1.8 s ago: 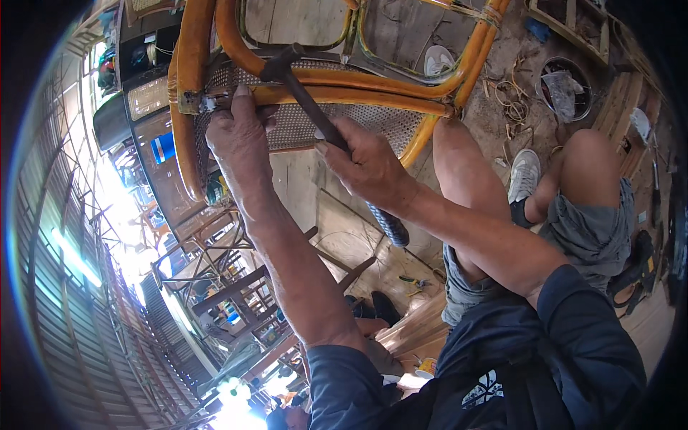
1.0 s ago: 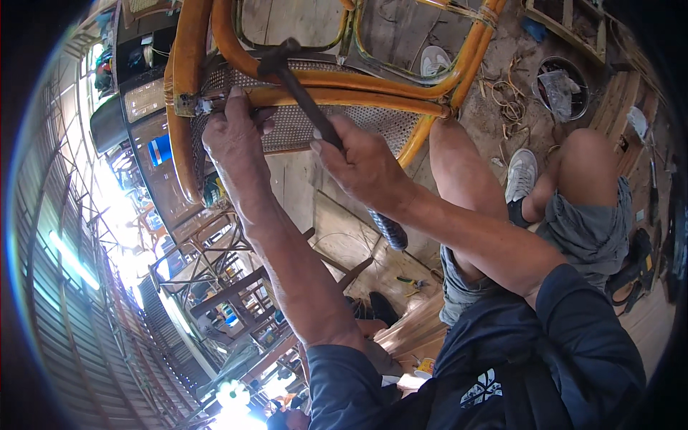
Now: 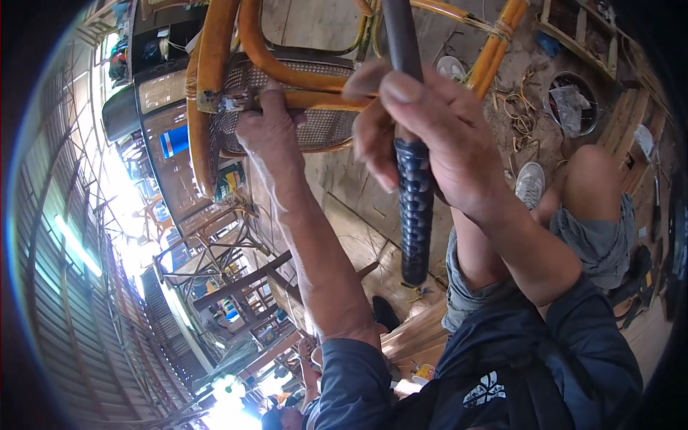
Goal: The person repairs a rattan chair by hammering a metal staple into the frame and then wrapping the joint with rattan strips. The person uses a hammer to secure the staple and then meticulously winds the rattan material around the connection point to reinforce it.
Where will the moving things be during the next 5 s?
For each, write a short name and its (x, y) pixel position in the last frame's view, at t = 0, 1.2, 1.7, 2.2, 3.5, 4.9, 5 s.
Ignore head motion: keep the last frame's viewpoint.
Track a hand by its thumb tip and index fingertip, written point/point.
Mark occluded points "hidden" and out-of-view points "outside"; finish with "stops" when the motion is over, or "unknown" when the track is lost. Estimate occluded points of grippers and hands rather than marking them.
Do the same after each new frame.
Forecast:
hammer with black grip: (409, 107) (332, 130) (339, 133) (335, 123) (408, 118) (310, 102) (309, 106)
left hand: (274, 80)/(283, 91) (273, 76)/(291, 93) (274, 79)/(292, 92) (274, 82)/(292, 94) (289, 82)/(289, 88) (243, 90)/(258, 95) (242, 91)/(257, 96)
right hand: (390, 76)/(361, 106) (329, 149)/(333, 167) (337, 152)/(347, 168) (328, 138)/(345, 152) (404, 115)/(399, 142) (304, 117)/(286, 91) (303, 119)/(286, 93)

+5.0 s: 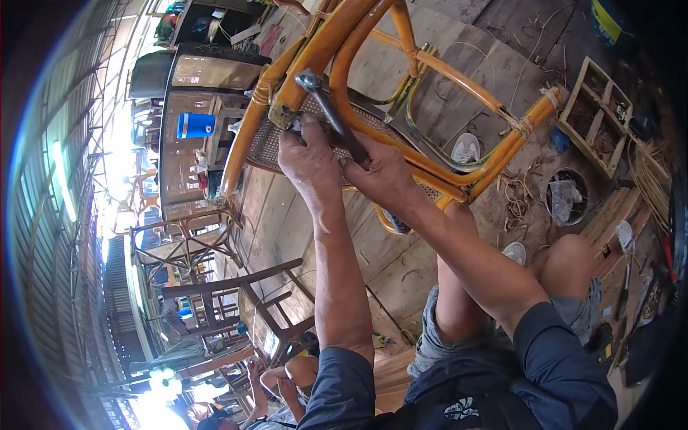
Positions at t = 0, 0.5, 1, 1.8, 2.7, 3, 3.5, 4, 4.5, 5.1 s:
hammer with black grip: (357, 150) (352, 150) (373, 133) (382, 139) (373, 138) (370, 134) (369, 144) (405, 176) (410, 192) (415, 197)
left hand: (307, 114)/(314, 123) (308, 115)/(316, 123) (308, 116)/(316, 120) (298, 126)/(314, 110) (301, 122)/(330, 112) (290, 135)/(315, 102) (269, 146)/(302, 100) (287, 134)/(306, 104) (319, 136)/(311, 116) (335, 132)/(319, 121)
right hand: (349, 160)/(341, 131) (343, 163)/(338, 128) (356, 145)/(352, 122) (367, 155)/(362, 134) (356, 151)/(348, 122) (357, 150)/(351, 127) (359, 156)/(353, 126) (388, 180)/(385, 188) (415, 179)/(394, 205) (418, 182)/(400, 207)

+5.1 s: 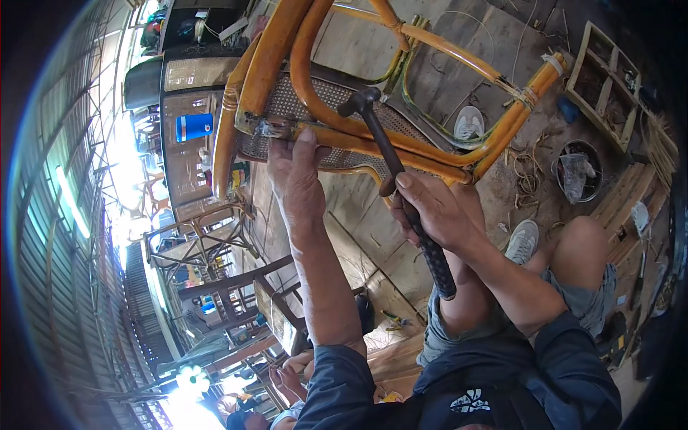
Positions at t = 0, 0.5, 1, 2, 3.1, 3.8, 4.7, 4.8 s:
hammer with black grip: (402, 189) (424, 207) (394, 191) (380, 182) (620, 260) (615, 299) (596, 334) (608, 326)
left hand: (308, 129)/(295, 117) (308, 111)/(292, 103) (254, 133)/(279, 105) (253, 127)/(277, 108) (311, 125)/(303, 115) (328, 117)/(322, 111) (292, 127)/(280, 116) (293, 137)/(286, 122)
right hand: (403, 173)/(388, 200) (428, 183)/(407, 206) (389, 184)/(391, 205) (374, 187)/(377, 197) (624, 247)/(608, 254) (609, 306)/(615, 301) (600, 326)/(611, 315) (609, 316)/(617, 308)

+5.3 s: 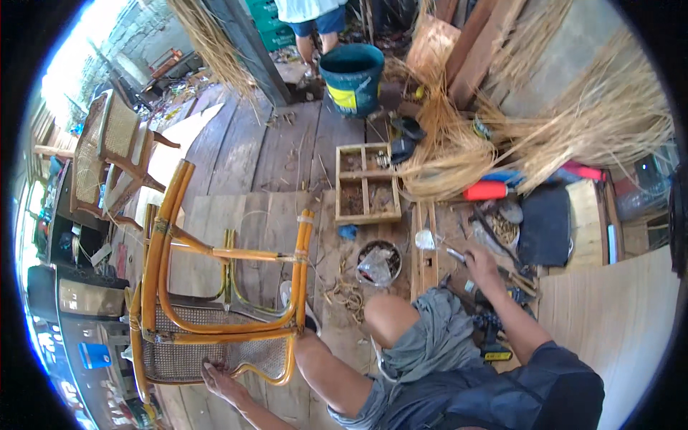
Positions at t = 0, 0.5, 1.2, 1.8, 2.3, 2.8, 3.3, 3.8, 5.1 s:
thin applicator stick with pale tip: hidden hidden hidden (438, 252) (331, 299) (248, 339) (224, 345) (202, 341) (189, 347)
left hand: (202, 364)/(205, 357) (188, 378)/(203, 368) (189, 352)/(177, 339) (184, 350)/(171, 330) (185, 358)/(177, 353) (169, 343)/(171, 334) stops
right hand: (466, 258)/(465, 250) (458, 249)/(460, 244) (480, 236)/(480, 228) (436, 257)/(432, 249) (331, 305)/(325, 299) (263, 343)/(261, 338) (237, 347)/(237, 345) (216, 343)/(217, 344) (204, 356)/(203, 353)

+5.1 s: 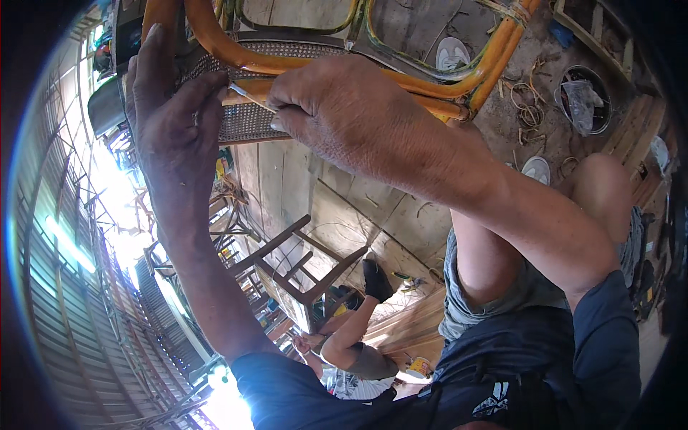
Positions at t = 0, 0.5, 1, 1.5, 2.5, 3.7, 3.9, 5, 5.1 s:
thin applicator stick with pale tip: (258, 100) (293, 87) (260, 57) (251, 75) (250, 55) hidden (668, 188) hidden hidden
left hand: (207, 94)/(222, 70) (204, 93)/(220, 69) (195, 103)/(223, 63) (199, 107)/(222, 65) (215, 131)/(233, 91) (207, 130)/(232, 75) (199, 132)/(222, 64) (240, 140)/(260, 86) (284, 140)/(306, 98)
right hand: (288, 121)/(288, 113) (319, 96)/(320, 93) (278, 89)/(250, 73) (273, 95)/(241, 84) (273, 74)/(246, 64) unknown

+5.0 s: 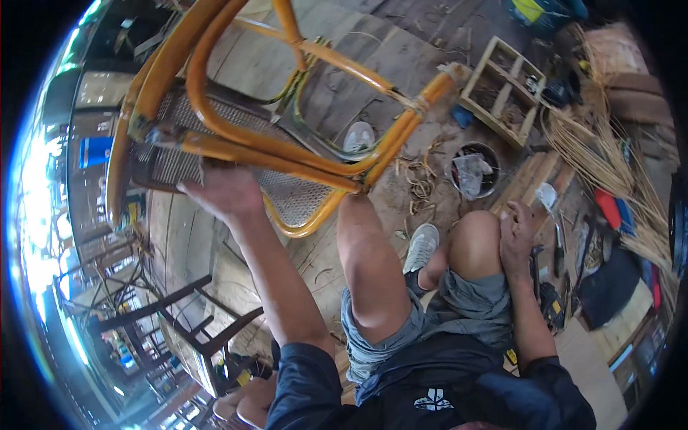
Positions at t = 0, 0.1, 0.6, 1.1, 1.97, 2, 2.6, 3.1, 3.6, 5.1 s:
long thin rattan strip: hidden hidden hidden hidden (476, 161) (476, 165) (428, 222) (392, 209) (362, 206) (202, 95)
left hand: (179, 181)/(205, 137) (211, 190)/(236, 158) (334, 228)/(343, 201) (359, 236)/(360, 208) (429, 216)/(422, 206) (430, 219)/(424, 209) (378, 233)/(381, 219) (330, 218)/(325, 206) (281, 206)/(298, 198) (190, 144)/(187, 128)
right hand: (506, 216)/(511, 205) (505, 217)/(509, 212) (429, 159)/(429, 157) (392, 148)/(396, 150) (431, 211)/(427, 209) (430, 214)/(426, 210) (447, 224)/(441, 210) (434, 209)/(426, 196) (416, 217)/(417, 223) (209, 86)/(223, 74)

